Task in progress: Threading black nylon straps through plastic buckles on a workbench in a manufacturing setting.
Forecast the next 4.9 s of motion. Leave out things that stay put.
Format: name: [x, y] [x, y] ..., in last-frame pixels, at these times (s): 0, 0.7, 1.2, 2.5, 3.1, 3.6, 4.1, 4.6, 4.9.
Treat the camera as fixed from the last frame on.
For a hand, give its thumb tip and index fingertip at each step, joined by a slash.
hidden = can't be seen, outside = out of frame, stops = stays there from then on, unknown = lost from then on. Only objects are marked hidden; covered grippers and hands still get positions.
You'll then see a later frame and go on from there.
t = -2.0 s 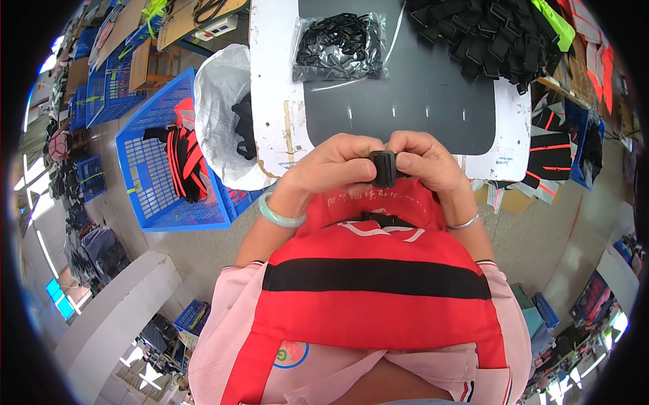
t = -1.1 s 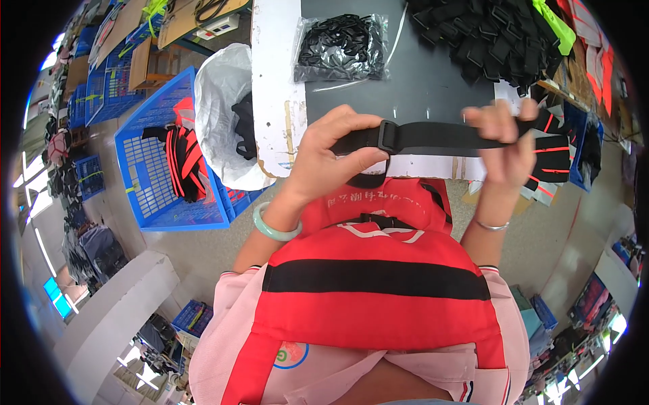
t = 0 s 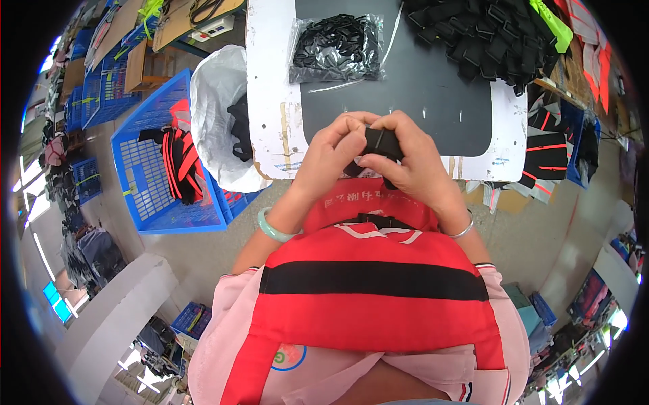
black nylon strap with slider: [379, 145] [201, 138] hidden hidden hidden hidden hidden hidden hidden
black nylon strap with slider: hidden hidden hidden [383, 139] [366, 143] [375, 170] stops
small black plastic buckle: hidden hidden hidden hidden [329, 48] [370, 100] [373, 103] [370, 102] [378, 109]
left hand: [364, 136]/[362, 146] [118, 155]/[130, 149] [279, 97]/[280, 97] [311, 55]/[307, 55] [337, 55]/[333, 54] [369, 107]/[369, 94] [371, 111]/[370, 97] [367, 106]/[366, 103] [370, 110]/[367, 106]
right hand: [363, 163]/[379, 131] [449, 45]/[451, 33] [460, 38]/[446, 32] [519, 111]/[504, 112] [440, 106]/[426, 116] [393, 115]/[400, 125] [393, 118]/[404, 120] stops

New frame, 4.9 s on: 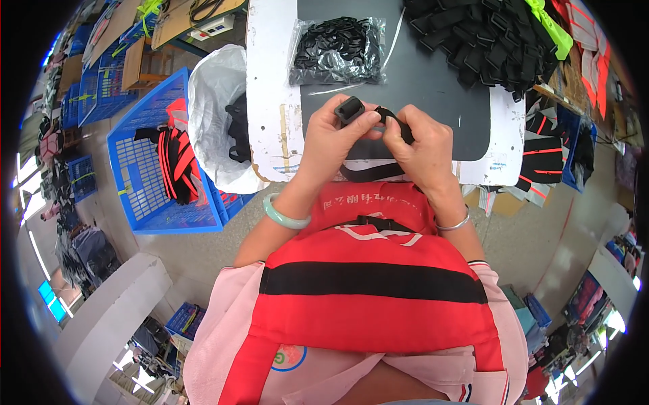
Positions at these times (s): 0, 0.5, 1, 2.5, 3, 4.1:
black nylon strap with slider: [371, 173] [372, 175] [372, 174] [404, 147] [383, 147] [390, 146]
small black plastic buckle: [379, 113] [382, 120] [387, 130] hidden hidden hidden
left hand: [371, 114]/[368, 110] [377, 127]/[379, 111] [380, 128]/[383, 127] [387, 170]/[384, 139] [389, 161]/[386, 130] [376, 144]/[373, 133]
right hand: [391, 124]/[404, 128] [391, 132]/[398, 133] [398, 124]/[400, 125] [456, 131]/[439, 127] [411, 135]/[418, 144] [378, 159]/[388, 129]

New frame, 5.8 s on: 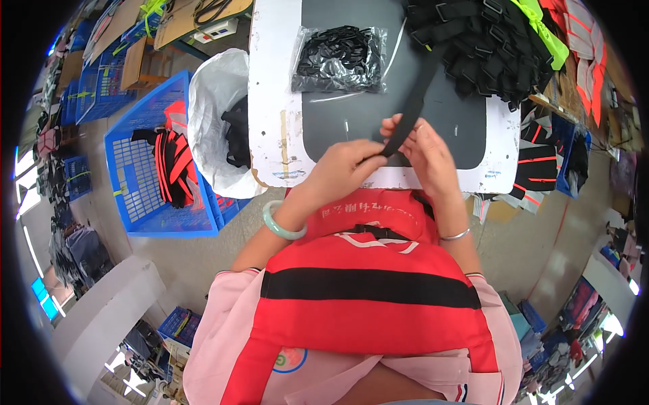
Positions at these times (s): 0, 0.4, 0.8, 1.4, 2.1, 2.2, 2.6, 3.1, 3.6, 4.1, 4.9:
black nylon strap with slider: [414, 105] [365, 123] [368, 142] [361, 136] [365, 161] [365, 160] [365, 169] [370, 170] [383, 183] [403, 149] [397, 157]
small black plastic buckle: hidden hidden hidden [353, 64] [379, 110] [379, 109] [382, 122] hidden hidden hidden hidden
left hand: [377, 157]/[377, 148] [227, 115]/[232, 114] [346, 71]/[343, 56] [354, 58]/[355, 56] [375, 110]/[376, 103] [374, 111]/[375, 105] [380, 125]/[382, 119] [367, 109]/[366, 110] [404, 151]/[397, 118] [387, 169]/[383, 140] [383, 174]/[385, 145]
right hand: [425, 125]/[403, 127] [525, 124]/[515, 121] [439, 128]/[426, 141] [399, 116]/[396, 130] [391, 120]/[399, 126] [390, 123]/[398, 128] [388, 131]/[392, 131] [393, 138]/[395, 138] [391, 146]/[385, 154] [454, 133]/[439, 131] [419, 157]/[426, 166]

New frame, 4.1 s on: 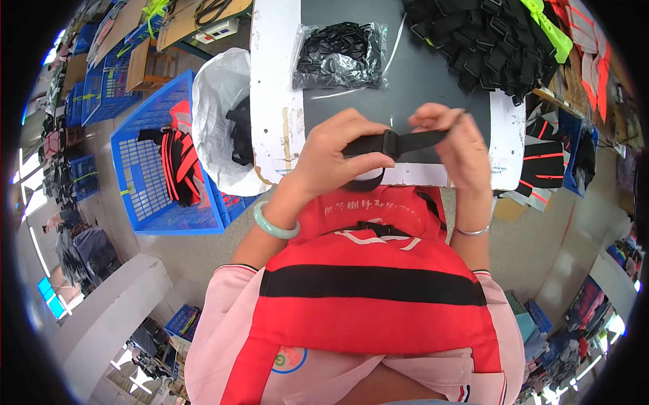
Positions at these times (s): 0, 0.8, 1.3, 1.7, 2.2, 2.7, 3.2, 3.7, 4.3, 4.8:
black nylon strap with slider: [404, 143] [397, 152] [383, 147] [374, 145] [202, 133] hidden hidden hidden hidden hidden
black nylon strap with slider: hidden hidden hidden hidden hidden hidden hidden [421, 92] [414, 113] [368, 111]
black nylon strap with slider: hidden hidden hidden hidden hidden hidden hidden [421, 77] [433, 82] [433, 82]
left hand: [388, 164]/[383, 135] [383, 169]/[385, 139] [400, 154]/[386, 130] [350, 125]/[357, 126] [139, 131]/[151, 125] [287, 103]/[282, 101] [318, 114]/[313, 109] [375, 118]/[371, 107] [379, 151]/[384, 147] [240, 106]/[241, 107]
right hand: [455, 126]/[440, 125] [419, 151]/[427, 160] [401, 155]/[404, 142] [375, 156]/[380, 130] [469, 81]/[476, 68] [474, 86]/[480, 76] [463, 66]/[458, 68] [399, 106]/[383, 116] [404, 135]/[389, 132] [530, 121]/[522, 118]

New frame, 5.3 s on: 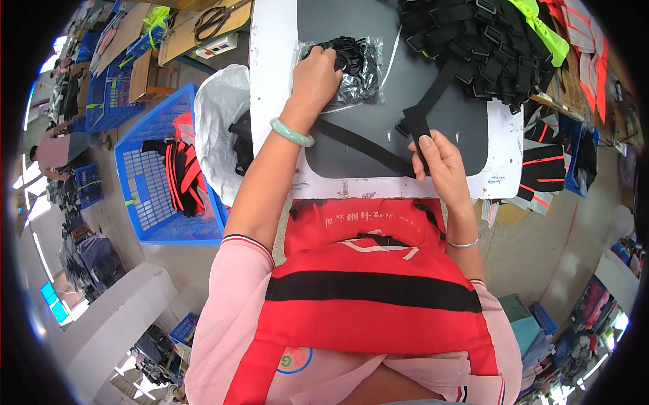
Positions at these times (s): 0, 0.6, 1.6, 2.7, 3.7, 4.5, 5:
black nylon strap with slider: [365, 147] [364, 195] [361, 195] [353, 195] [357, 194] [366, 191] [362, 197]
small black plastic buckle: hidden [361, 120] [380, 143] [375, 147] [378, 153] [373, 148] hidden
left hand: [337, 69]/[330, 59] [358, 115]/[359, 111] [376, 144]/[381, 139] [368, 147]/[374, 142] [373, 156]/[377, 147] [369, 146]/[367, 147] [340, 131]/[367, 123]
right hand: [425, 137]/[414, 151] [392, 133]/[385, 141] [397, 156]/[399, 166] [384, 159]/[388, 158] [388, 158]/[391, 158] [376, 160]/[384, 143] [379, 159]/[381, 179]

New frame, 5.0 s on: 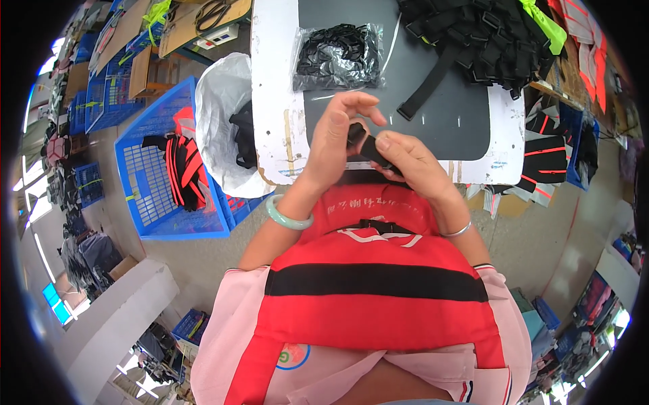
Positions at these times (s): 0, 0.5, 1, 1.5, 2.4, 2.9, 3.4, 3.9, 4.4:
black nylon strap with slider: [365, 176] [376, 164] [383, 157] [388, 144] [398, 142] [396, 144] [381, 144] [371, 147] [229, 138]
left hand: [342, 107]/[369, 103] [361, 144]/[381, 103] [378, 172]/[399, 107] [398, 151]/[393, 122] [380, 155]/[380, 130] [371, 157]/[372, 134] [387, 163]/[381, 135] [362, 139]/[364, 148] [113, 174]/[124, 167]
right hand: [381, 139]/[384, 159] [381, 145]/[386, 166] [392, 142]/[371, 152] [421, 116]/[401, 123] [449, 109]/[438, 117] [437, 116]/[439, 135] [397, 130]/[394, 137] [357, 156]/[373, 131] [396, 129]/[400, 123]

